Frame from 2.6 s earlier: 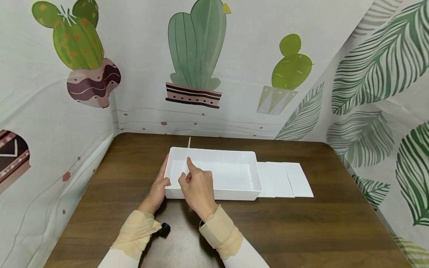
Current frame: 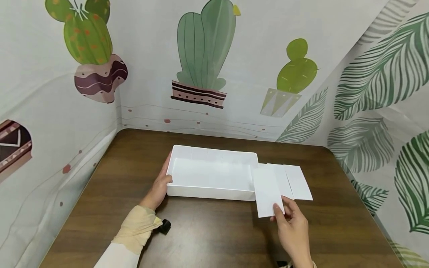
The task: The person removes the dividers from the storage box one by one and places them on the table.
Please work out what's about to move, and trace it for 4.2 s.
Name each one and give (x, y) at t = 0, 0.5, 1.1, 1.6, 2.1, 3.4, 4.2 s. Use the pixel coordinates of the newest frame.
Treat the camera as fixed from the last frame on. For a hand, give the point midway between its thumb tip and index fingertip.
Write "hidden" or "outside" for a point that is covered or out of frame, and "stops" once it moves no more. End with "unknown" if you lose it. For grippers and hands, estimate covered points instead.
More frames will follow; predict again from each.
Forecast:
white rectangular plastic divider: (268, 191) (289, 213) (293, 224) stops
right hand: (271, 200) (293, 221) (298, 237) (295, 237) (296, 234) (299, 229) (291, 198)

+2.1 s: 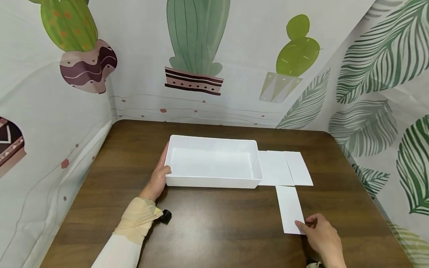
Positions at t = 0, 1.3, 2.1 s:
right hand: (296, 221) (299, 216) (291, 186)

